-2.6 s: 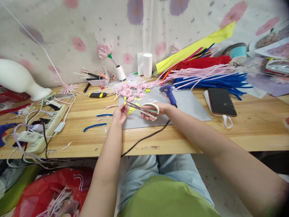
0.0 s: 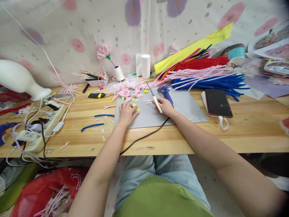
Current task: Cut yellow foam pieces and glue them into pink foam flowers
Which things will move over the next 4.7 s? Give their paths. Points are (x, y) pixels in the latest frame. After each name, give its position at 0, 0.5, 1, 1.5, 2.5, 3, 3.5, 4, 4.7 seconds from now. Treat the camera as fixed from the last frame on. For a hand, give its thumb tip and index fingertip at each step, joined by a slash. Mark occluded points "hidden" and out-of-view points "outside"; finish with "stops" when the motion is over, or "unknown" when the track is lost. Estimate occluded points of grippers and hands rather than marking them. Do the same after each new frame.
white-handled scissors: (155, 99) (155, 99) (155, 99) (152, 96) (138, 101) (142, 96) (145, 107) (141, 109) (140, 109)
small yellow foam piece: hidden hidden hidden (131, 102) (133, 107) (132, 105) (124, 103) stops
left hand: (138, 113)/(138, 108) (122, 101)/(119, 99) (124, 100)/(120, 96) (133, 102)/(130, 101) (138, 107)/(136, 105) (132, 105)/(130, 104) (122, 104)/(123, 102) stops
right hand: (151, 102)/(154, 105) (152, 101)/(154, 104) (152, 101)/(152, 103) (142, 102)/(148, 99) (137, 110)/(138, 108) (136, 99)/(139, 102) (144, 103)/(144, 116) (138, 109)/(141, 116) unknown

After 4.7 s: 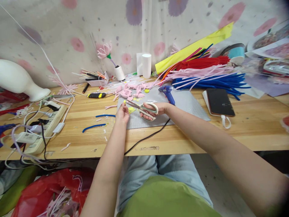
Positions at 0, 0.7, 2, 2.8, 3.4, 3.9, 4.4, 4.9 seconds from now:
white-handled scissors: (143, 108) (142, 108) (146, 108) (147, 108) (147, 108) (147, 106) (197, 71) (180, 96)
small yellow foam piece: (125, 102) (126, 102) (125, 102) (126, 102) (127, 101) (128, 101) (136, 105) hidden
left hand: (124, 103)/(123, 101) (126, 103)/(124, 103) (125, 104)/(123, 100) (125, 104)/(124, 101) (128, 103)/(125, 102) (128, 102)/(125, 102) (137, 107)/(135, 103) (139, 111)/(140, 107)

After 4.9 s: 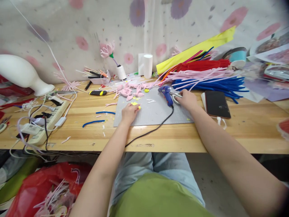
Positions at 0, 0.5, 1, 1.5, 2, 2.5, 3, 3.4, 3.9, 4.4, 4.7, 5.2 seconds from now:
white-handled scissors: (177, 96) (177, 96) (184, 94) stops
left hand: (138, 110)/(139, 105) (138, 109)/(139, 103) (131, 107)/(133, 95) (132, 109)/(134, 97) (125, 108)/(126, 98) (141, 101)/(139, 102) (149, 101)/(150, 101) (148, 103)/(149, 103) (148, 103)/(150, 103) (144, 102)/(146, 102) (141, 101)/(144, 96) (139, 96)/(140, 100)
right hand: (175, 98)/(179, 95) (177, 98)/(177, 95) (163, 99)/(167, 95) (166, 94)/(167, 94) (166, 96)/(167, 94) (164, 98)/(165, 95) (166, 98)/(170, 98) (155, 103)/(154, 98) (155, 103)/(153, 97) (159, 99)/(159, 93) (156, 102)/(155, 97) (157, 102)/(156, 97)

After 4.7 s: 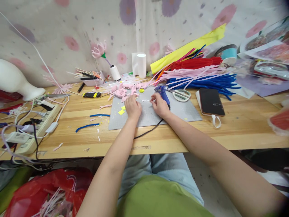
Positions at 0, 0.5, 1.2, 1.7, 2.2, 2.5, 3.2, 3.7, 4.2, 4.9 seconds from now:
blue hot glue gun: (162, 92) (162, 92) (162, 92) (161, 91) (151, 99) (151, 100) (151, 100) (151, 100) (151, 101) (154, 97)
tiny yellow foam snippet: hidden hidden (142, 105) (137, 107) stops
left hand: (137, 102)/(139, 96) (134, 97)/(136, 101) (142, 106)/(143, 107) (138, 105)/(136, 106) stops
right hand: (152, 102)/(150, 98) (152, 102)/(152, 97) (152, 102)/(151, 99) (156, 97)/(161, 96) (149, 105)/(154, 108) (148, 106)/(153, 108) (148, 106)/(151, 107) (149, 106)/(153, 107) (148, 107)/(150, 107) (151, 102)/(154, 103)

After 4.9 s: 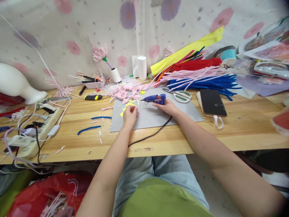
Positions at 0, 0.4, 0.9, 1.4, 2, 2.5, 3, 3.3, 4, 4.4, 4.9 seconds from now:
blue hot glue gun: (155, 99) (161, 92) (163, 92) stops
tiny yellow foam snippet: (137, 107) (121, 101) (124, 110) (126, 110) (126, 109) (132, 107) (130, 105) (131, 106) (135, 107) stops
left hand: (137, 108)/(136, 108) (121, 100)/(120, 102) (122, 105)/(120, 107) (124, 106)/(123, 107) (125, 107)/(124, 107) (132, 104)/(131, 106) (130, 104)/(129, 106) (130, 105)/(129, 106) (134, 107)/(134, 108) stops
right hand: (153, 104)/(155, 105) (157, 96)/(162, 97) (161, 99)/(169, 96) (139, 106)/(135, 103) (137, 105)/(136, 100) (138, 105)/(142, 100) (136, 104)/(138, 99) (135, 102)/(139, 99) (136, 105)/(142, 101) stops

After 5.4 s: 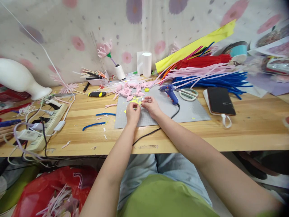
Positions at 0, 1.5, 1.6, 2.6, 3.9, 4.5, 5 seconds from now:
left hand: (139, 106)/(138, 106) (141, 105)/(138, 104) (140, 104)/(137, 103) (140, 103)/(130, 102) (133, 100)/(133, 102) (138, 103)/(138, 104) (140, 102)/(139, 103)

